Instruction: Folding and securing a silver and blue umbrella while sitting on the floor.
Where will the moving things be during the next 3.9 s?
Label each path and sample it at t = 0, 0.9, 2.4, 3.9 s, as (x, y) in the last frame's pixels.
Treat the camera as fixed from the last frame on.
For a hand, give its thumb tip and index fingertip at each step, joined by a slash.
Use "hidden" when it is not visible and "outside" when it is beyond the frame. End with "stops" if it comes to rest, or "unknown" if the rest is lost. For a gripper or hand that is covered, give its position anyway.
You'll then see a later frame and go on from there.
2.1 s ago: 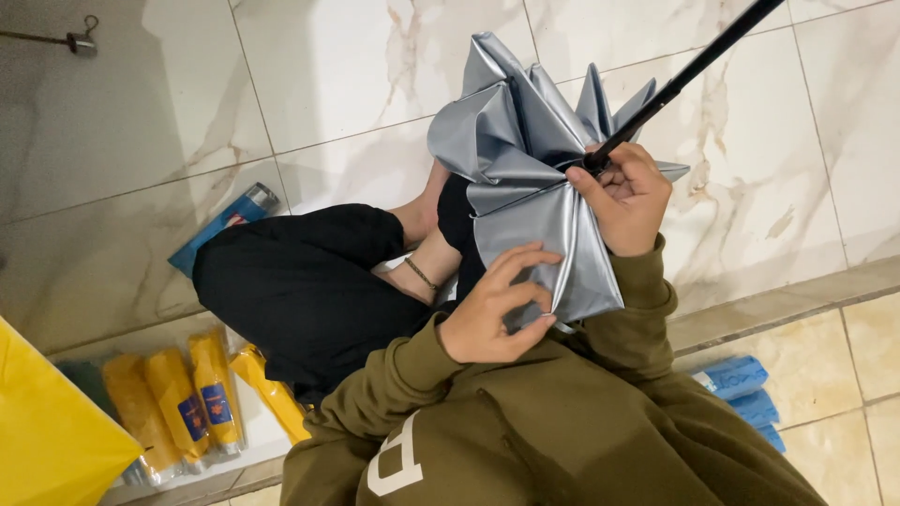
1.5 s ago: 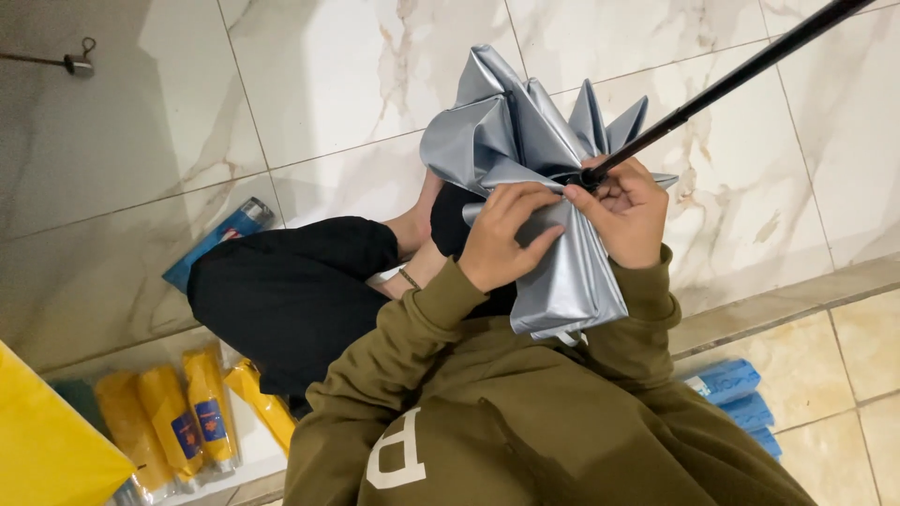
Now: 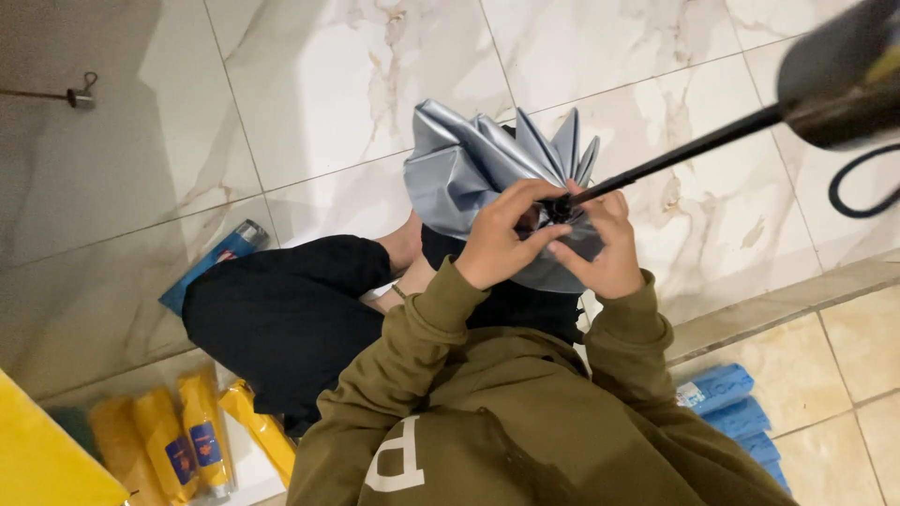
silver and blue folding umbrella: (509, 169) (514, 177) (520, 193) (516, 204)
left hand: (567, 229)/(564, 194) (541, 226)/(550, 200) (509, 280)/(544, 215) (484, 286)/(462, 294)
right hand: (549, 244)/(568, 188) (538, 216)/(551, 188) (540, 211)/(548, 186) (542, 193)/(543, 183)

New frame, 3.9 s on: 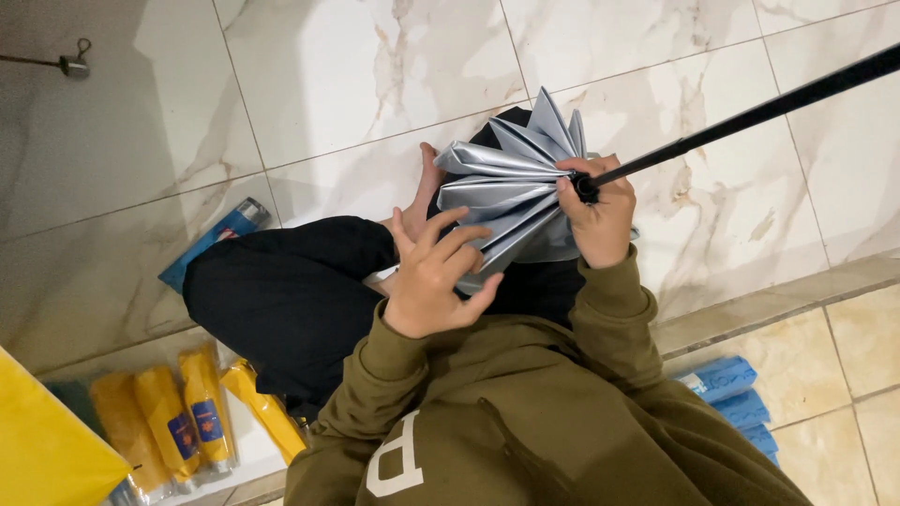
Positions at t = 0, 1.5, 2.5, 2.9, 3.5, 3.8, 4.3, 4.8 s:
left hand: (496, 271)/(472, 279) (443, 246)/(447, 253) (422, 229)/(422, 230) (469, 260)/(431, 220) (504, 296)/(508, 276) (480, 277)/(484, 259) (443, 194)/(442, 187) (443, 202)/(441, 192)

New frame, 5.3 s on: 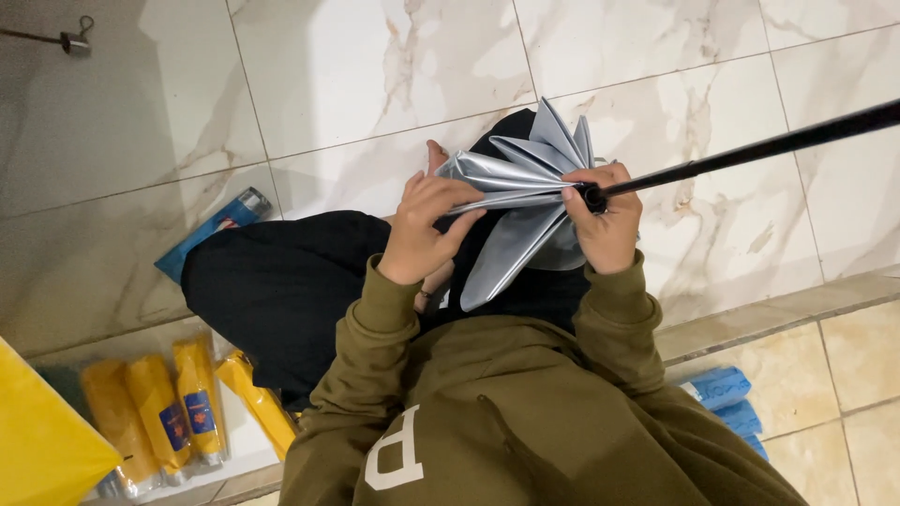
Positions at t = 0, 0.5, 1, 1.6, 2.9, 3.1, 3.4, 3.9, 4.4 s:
left hand: (482, 209)/(484, 197) (502, 239)/(510, 235) (477, 185)/(464, 173) (472, 197)/(481, 181) (464, 207)/(461, 192) (464, 204)/(463, 199) (475, 221)/(446, 175) (455, 198)/(465, 189) (472, 212)/(470, 200)
right hand: (563, 184)/(565, 177) (574, 173)/(579, 185) (579, 179)/(573, 192) (569, 184)/(563, 192) (573, 178)/(564, 188) (575, 177)/(564, 188) (577, 178)/(565, 186) (574, 178)/(564, 186) (585, 177)/(574, 186)

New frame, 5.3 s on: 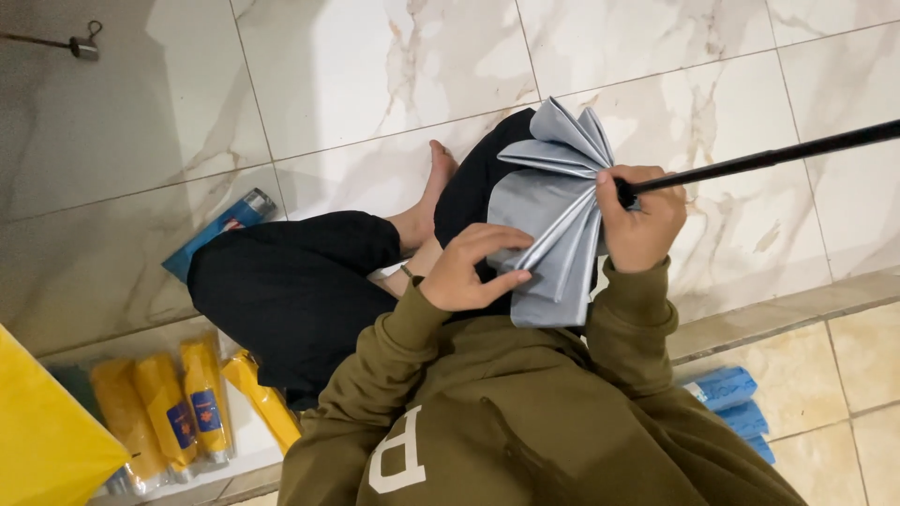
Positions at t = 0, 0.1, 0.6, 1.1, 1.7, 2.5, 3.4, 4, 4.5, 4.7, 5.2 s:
silver and blue folding umbrella: (562, 204) (571, 207) (558, 187) (476, 170) (374, 91) (412, 59) (452, 47) (424, 52) (388, 54) (372, 70) (366, 74)
left hand: (530, 276)/(533, 243) (542, 287)/(549, 253) (516, 239)/(529, 225) (480, 240)/(511, 220) (400, 147)/(409, 127) (386, 105)/(432, 104) (366, 115)/(328, 109) (364, 123)/(351, 108) (407, 52)/(336, 74) (328, 82)/(343, 76) (344, 100)/(332, 95)
right hand: (598, 169)/(605, 175) (614, 172)/(617, 176) (594, 199)/(600, 195) (518, 249)/(520, 239) (557, 227)/(528, 194) (508, 253)/(495, 269) (522, 237)/(508, 261) (509, 243)/(501, 268) (502, 255)/(501, 283) (500, 258)/(502, 285) (495, 265)/(497, 291)

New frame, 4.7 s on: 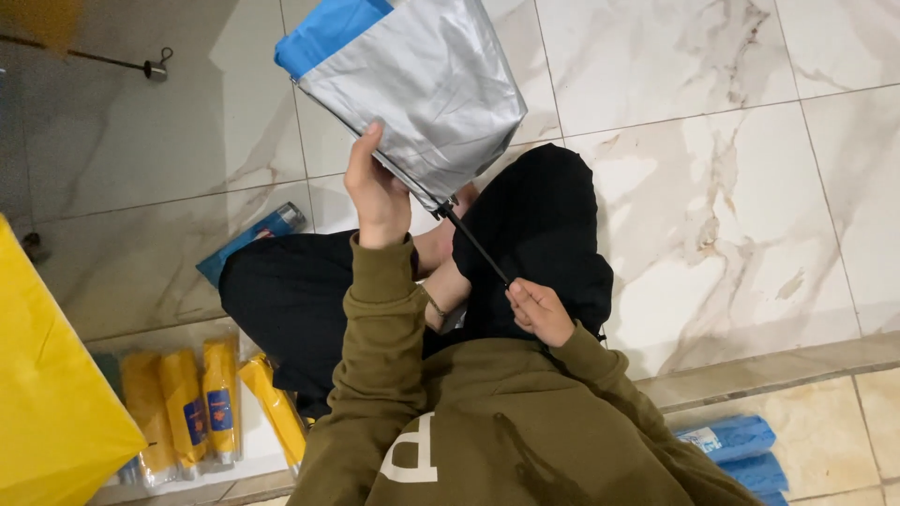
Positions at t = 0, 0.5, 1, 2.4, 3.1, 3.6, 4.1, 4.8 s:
silver and blue folding umbrella: (411, 101) (405, 104) (363, 89) (371, 103) (509, 120) (614, 173) (632, 185) (577, 196)
left hand: (371, 110)/(384, 105) (384, 126)/(373, 122) (336, 89)/(353, 81) (341, 119)/(324, 89) (430, 95)/(404, 44) (576, 176)/(559, 157) (590, 201)/(572, 173) (559, 211)/(541, 204)
right hand: (516, 282)/(516, 309) (511, 288)/(510, 314) (569, 255)/(544, 283) (566, 271)/(550, 302) (528, 265)/(493, 267) (503, 255)/(493, 272) (521, 265)/(514, 273) (537, 278)/(536, 284)

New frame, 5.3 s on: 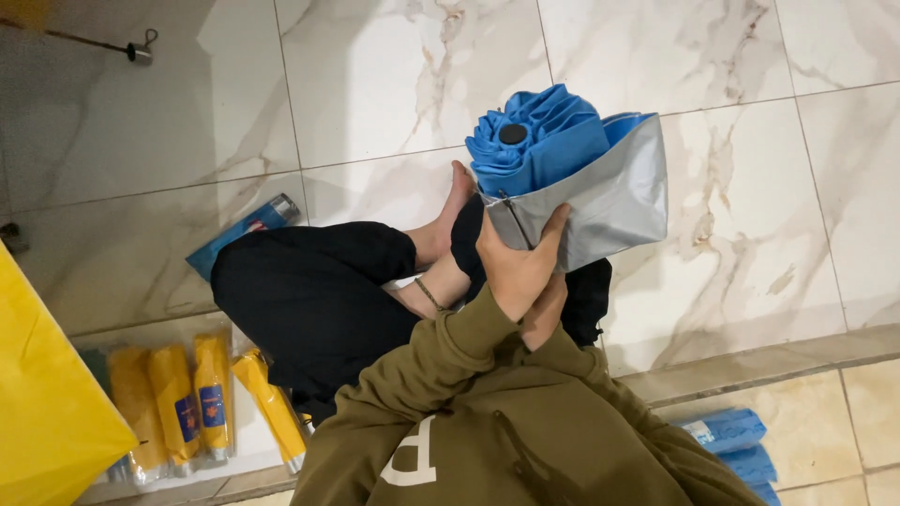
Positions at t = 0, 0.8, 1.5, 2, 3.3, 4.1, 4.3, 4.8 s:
silver and blue folding umbrella: (570, 180) (503, 158) (515, 170) (518, 175) (519, 187) (529, 184) (536, 182) (548, 183)
left hand: (565, 208)/(507, 167) (465, 165)/(451, 152) (492, 180)/(470, 162) (503, 197)/(469, 174) (504, 210)/(468, 189) (586, 262)/(501, 199) (548, 245)/(518, 202) (517, 218)/(474, 209)
right hand: (529, 286)/(534, 290) (505, 298)/(520, 279) (529, 282)/(523, 312) (535, 282)/(527, 283) (508, 312)/(524, 281) (498, 284)/(510, 251) (503, 287)/(515, 259) (509, 289)/(522, 271)

